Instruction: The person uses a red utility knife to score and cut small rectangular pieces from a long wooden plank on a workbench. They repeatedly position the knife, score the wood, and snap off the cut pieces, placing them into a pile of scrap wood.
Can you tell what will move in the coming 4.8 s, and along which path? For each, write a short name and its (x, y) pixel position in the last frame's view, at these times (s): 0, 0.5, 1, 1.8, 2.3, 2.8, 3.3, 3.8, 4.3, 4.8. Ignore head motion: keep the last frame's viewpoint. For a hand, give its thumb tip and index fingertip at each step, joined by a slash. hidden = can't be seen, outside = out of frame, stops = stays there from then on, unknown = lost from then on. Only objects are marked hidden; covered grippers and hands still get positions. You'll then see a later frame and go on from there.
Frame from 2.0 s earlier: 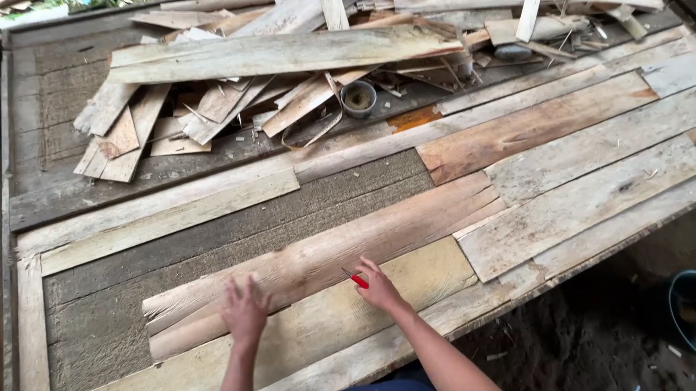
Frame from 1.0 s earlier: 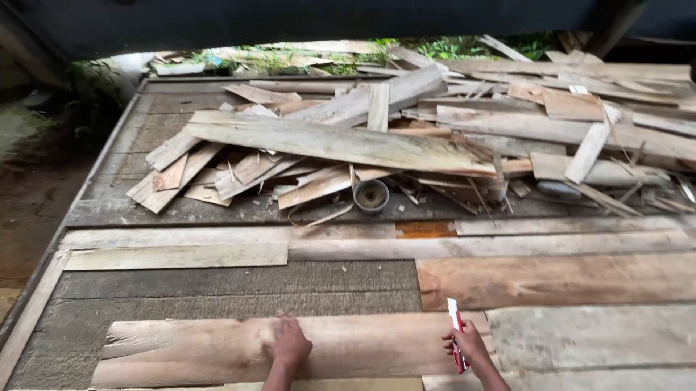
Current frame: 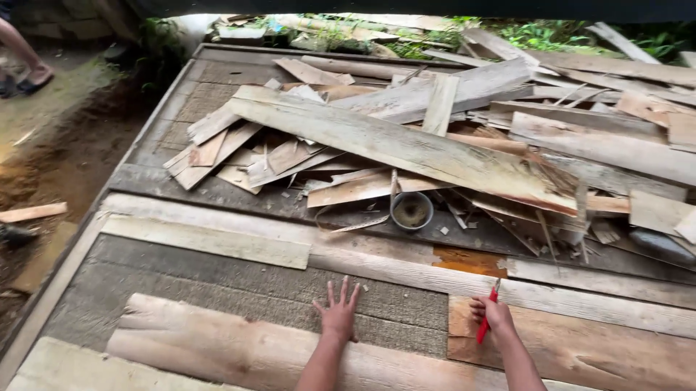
red utility knife: (488, 311) (492, 285) (483, 217) (463, 197) (541, 182) (527, 328) (353, 386) (309, 324) (305, 175) (310, 144)
long pale greenish plank: (400, 147) (400, 147) (400, 147) (406, 147) (442, 113) (434, 123) stops
small rectangular veneer piece: (304, 96) (304, 96) (304, 96) (304, 96) (304, 96) (304, 96) (304, 96) (304, 96) (304, 96) (305, 113)
left hand: (360, 341)/(360, 284) (384, 302)/(367, 284) (373, 271)/(371, 246) (373, 273)/(371, 251) (371, 272)/(369, 250) (311, 311)/(313, 289) outside/(190, 366) (194, 330)/(197, 305) (206, 280)/(203, 262) (204, 286)/(203, 266)
right hand: (479, 296)/(471, 297) (474, 273)/(473, 273) (474, 203)/(468, 202) (458, 180)/(456, 186) (535, 168)/(543, 172) (510, 305)/(505, 300) (340, 371)/(344, 363) (301, 307)/(298, 311) (295, 167)/(294, 167) (299, 136)/(307, 133)

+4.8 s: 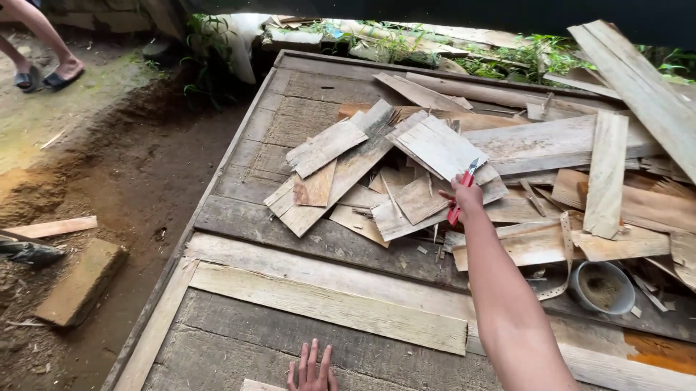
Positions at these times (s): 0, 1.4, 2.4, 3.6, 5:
red utility knife: (463, 191) outside outside outside outside
small rectangular veneer piece: (442, 148) outside outside outside outside
left hand: (328, 370)/(329, 344) outside outside/(150, 372) outside outside
right hand: (452, 181)/(456, 176) outside outside outside outside

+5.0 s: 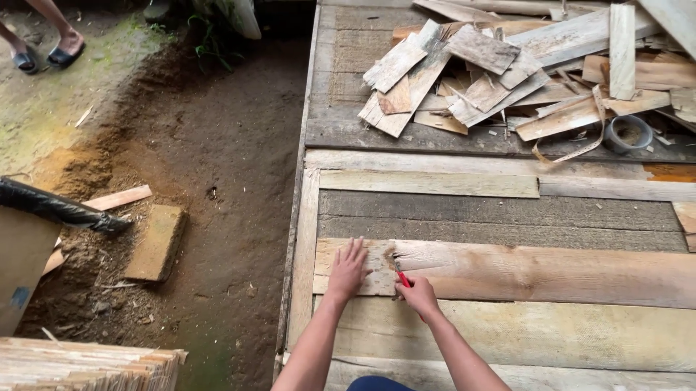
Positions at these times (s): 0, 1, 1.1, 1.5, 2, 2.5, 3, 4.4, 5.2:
red utility knife: (405, 280) (405, 281) (406, 283) (409, 287) (406, 283) (403, 272) (403, 259) stops
left hand: (373, 272)/(369, 254) (377, 273)/(372, 247) (378, 299)/(372, 247) (377, 299)/(375, 254) (376, 262)/(383, 247) (377, 263)/(385, 246) (382, 266)/(391, 248) (381, 268)/(395, 247) (382, 266)/(395, 245)
right hand: (395, 286)/(395, 281) (393, 291)/(398, 277) (393, 290)/(399, 277) (395, 293)/(402, 282) (400, 277)/(394, 282) (403, 263)/(405, 266) stops

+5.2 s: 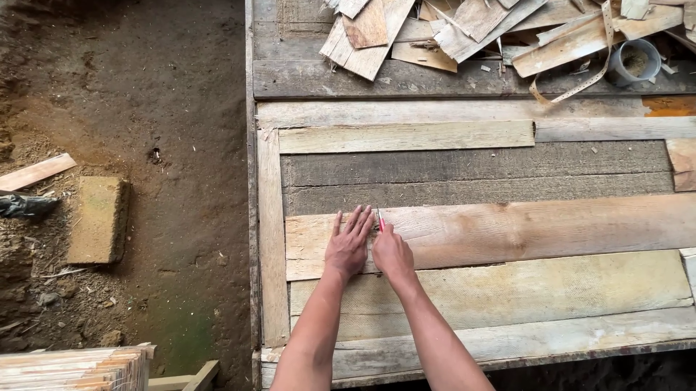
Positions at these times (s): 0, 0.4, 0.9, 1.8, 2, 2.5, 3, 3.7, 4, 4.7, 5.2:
red utility knife: (383, 226) (382, 225) (381, 225) (386, 246) (382, 246) (382, 248) (383, 259) (388, 287) (387, 295) (384, 264) (387, 291)
left hand: (361, 239)/(374, 214) (360, 240)/(373, 213) (362, 238)/(374, 213) (363, 235)/(373, 213) (363, 234)/(373, 214) (370, 234)/(376, 214) (373, 235)/(376, 212) stops
right hand: (381, 238)/(383, 239) (380, 236)/(383, 239) (381, 234)/(383, 236) (384, 254)/(386, 256) (381, 255)/(382, 257) (383, 257)/(382, 258) (385, 270)/(385, 270) (390, 294)/(390, 299) (387, 306)/(386, 308) (384, 273)/(387, 277) (385, 299)/(387, 302)

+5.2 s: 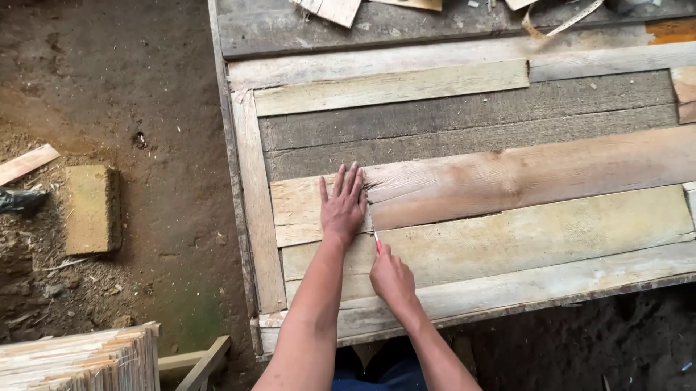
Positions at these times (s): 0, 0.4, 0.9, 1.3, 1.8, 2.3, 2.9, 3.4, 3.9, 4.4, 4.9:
red utility knife: (380, 248) (383, 213) (373, 208) (386, 218) (372, 182) (371, 181) (370, 182) (370, 188) (375, 230) (403, 249) (417, 191)
small rectangular veneer piece: (319, 209) (319, 209) (319, 209) (319, 209) (319, 209) (319, 209) (319, 209) (319, 209) (319, 209) (319, 205) (361, 146)
left hand: (364, 194)/(363, 170) (362, 194)/(363, 169) (362, 195)/(362, 169) (363, 195)/(362, 169) (360, 194)/(358, 168) (359, 194)/(358, 167) (359, 194)/(358, 167) (359, 193)/(358, 166) (358, 193)/(356, 164) (360, 188)/(355, 165) (389, 117)/(394, 88)
right hand: (377, 255)/(380, 259) (383, 221)/(384, 225) (372, 217)/(376, 222) (385, 223)/(387, 230) (371, 191)/(375, 195) (370, 189)/(374, 194) (369, 191)/(372, 195) (358, 195)/(372, 202) (378, 240)/(377, 243) (400, 238)/(395, 246) (398, 182)/(415, 193)

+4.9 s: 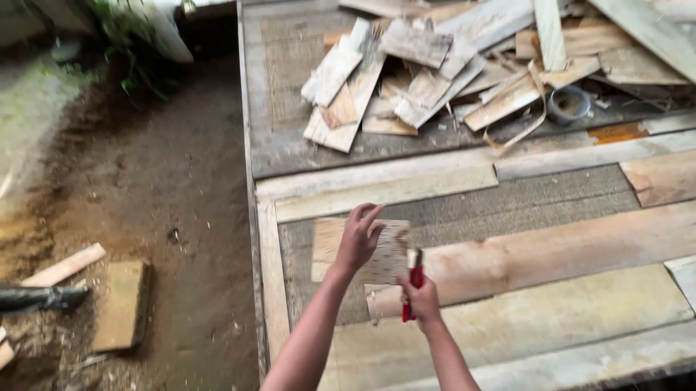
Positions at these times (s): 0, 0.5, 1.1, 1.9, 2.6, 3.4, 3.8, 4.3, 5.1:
red utility knife: (413, 282) (418, 240) (377, 248) stops
small rectangular veneer piece: (360, 251) (449, 197) (441, 197) stops
left hand: (382, 225)/(383, 205) (351, 260)/(350, 260) (364, 268)/(362, 265) (365, 264)/(364, 266) (365, 272)/(363, 268) (355, 194)/(338, 174) (360, 256)/(360, 255) (362, 257)/(361, 260) (369, 280)/(370, 277)
right hand: (396, 275)/(411, 284) (404, 250)/(407, 242) (370, 265)/(375, 258) (369, 265)/(373, 258) (369, 265)/(373, 259) (375, 261)/(375, 256) (373, 260)/(373, 252) (373, 260)/(372, 254) (373, 277)/(371, 248)

